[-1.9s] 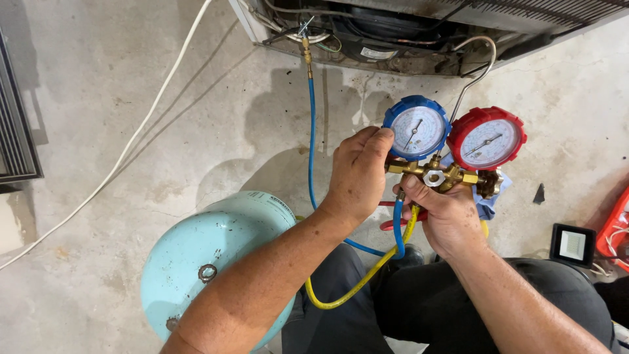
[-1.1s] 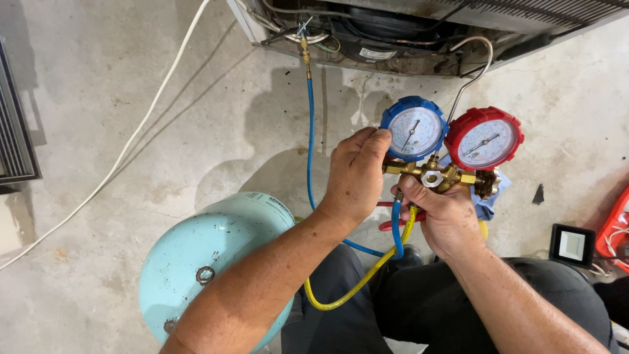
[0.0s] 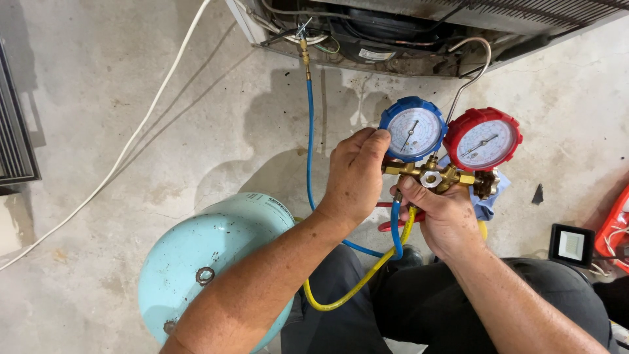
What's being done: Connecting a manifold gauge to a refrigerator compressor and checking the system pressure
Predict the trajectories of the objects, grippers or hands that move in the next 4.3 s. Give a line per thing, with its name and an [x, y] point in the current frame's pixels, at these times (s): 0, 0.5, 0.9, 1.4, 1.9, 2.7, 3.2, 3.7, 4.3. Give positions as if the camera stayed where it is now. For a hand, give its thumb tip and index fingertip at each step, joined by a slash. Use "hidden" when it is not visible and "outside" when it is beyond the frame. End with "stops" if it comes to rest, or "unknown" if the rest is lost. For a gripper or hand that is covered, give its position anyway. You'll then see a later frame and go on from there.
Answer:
left hand: [378, 137]/[392, 152] [377, 137]/[392, 152] [378, 136]/[392, 152] [380, 137]/[392, 154] [378, 135]/[394, 151] [378, 135]/[391, 151] [377, 136]/[391, 152] [370, 122]/[387, 138] [346, 111]/[384, 133]
right hand: [400, 176]/[401, 184] [399, 176]/[400, 182] [399, 175]/[400, 183] [399, 176]/[400, 181] [398, 174]/[399, 182] [398, 178]/[400, 184] [399, 175]/[400, 182] [401, 175]/[401, 184] [387, 189]/[394, 185]

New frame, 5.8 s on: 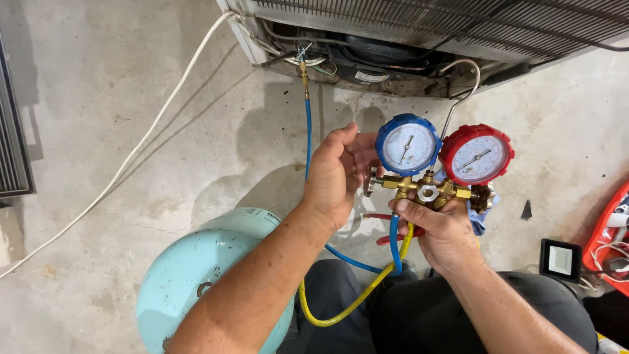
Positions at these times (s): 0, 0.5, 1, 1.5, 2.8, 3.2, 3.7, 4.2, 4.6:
manifold gauge set with hoses: [429, 183] [459, 172] [461, 172] [459, 174] [450, 174] stops
left hand: [355, 127]/[381, 137] [403, 174]/[400, 145] [409, 178]/[404, 146] [403, 167]/[406, 151] [397, 167]/[402, 153] stops
right hand: [396, 203]/[405, 200] [421, 194]/[425, 190] [425, 191]/[426, 189] [423, 193]/[426, 190] [414, 192]/[419, 187] stops

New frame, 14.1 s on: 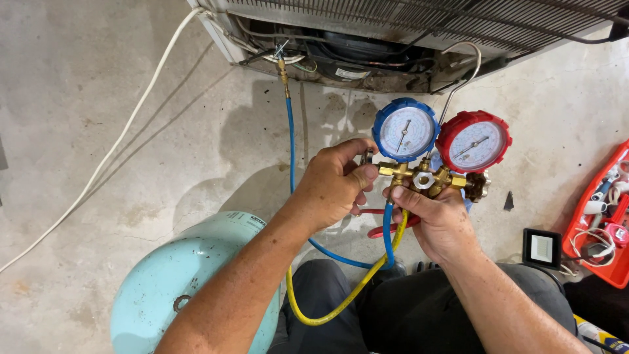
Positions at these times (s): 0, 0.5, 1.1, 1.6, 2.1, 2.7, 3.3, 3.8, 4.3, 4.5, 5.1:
manifold gauge set with hoses: [426, 170] [425, 170] [425, 170] [426, 170] [425, 170] [423, 171] [401, 174] [372, 166] [350, 159] [348, 153] [354, 157]
left hand: [374, 171]/[377, 152] [374, 171]/[375, 151] [374, 171]/[377, 152] [374, 171]/[377, 153] [374, 171]/[377, 153] [374, 172]/[377, 153] [365, 178]/[361, 163] [361, 195]/[344, 167] [370, 202]/[354, 167] [375, 209]/[357, 169] [378, 218]/[366, 178]
right hand: [389, 191]/[395, 187] [390, 190]/[394, 186] [389, 190]/[395, 187] [388, 191]/[394, 187] [389, 191]/[394, 187] [388, 189]/[393, 186] [382, 191]/[384, 191] [361, 186]/[368, 185] [355, 178]/[359, 180] [346, 176]/[354, 176] [395, 125]/[400, 121]

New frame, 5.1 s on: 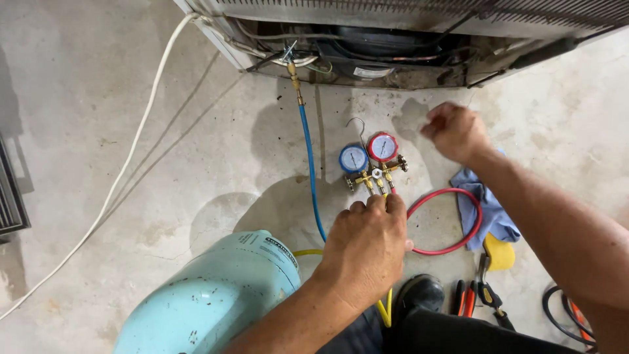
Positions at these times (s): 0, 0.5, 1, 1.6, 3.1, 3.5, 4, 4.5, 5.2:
right hand: [425, 126]/[430, 121] [470, 67]/[493, 49] [460, 68]/[472, 43] [451, 72]/[469, 41] [454, 71]/[472, 50] [459, 72]/[469, 52] [468, 88]/[473, 65] [433, 71]/[435, 75] [432, 70]/[436, 77]

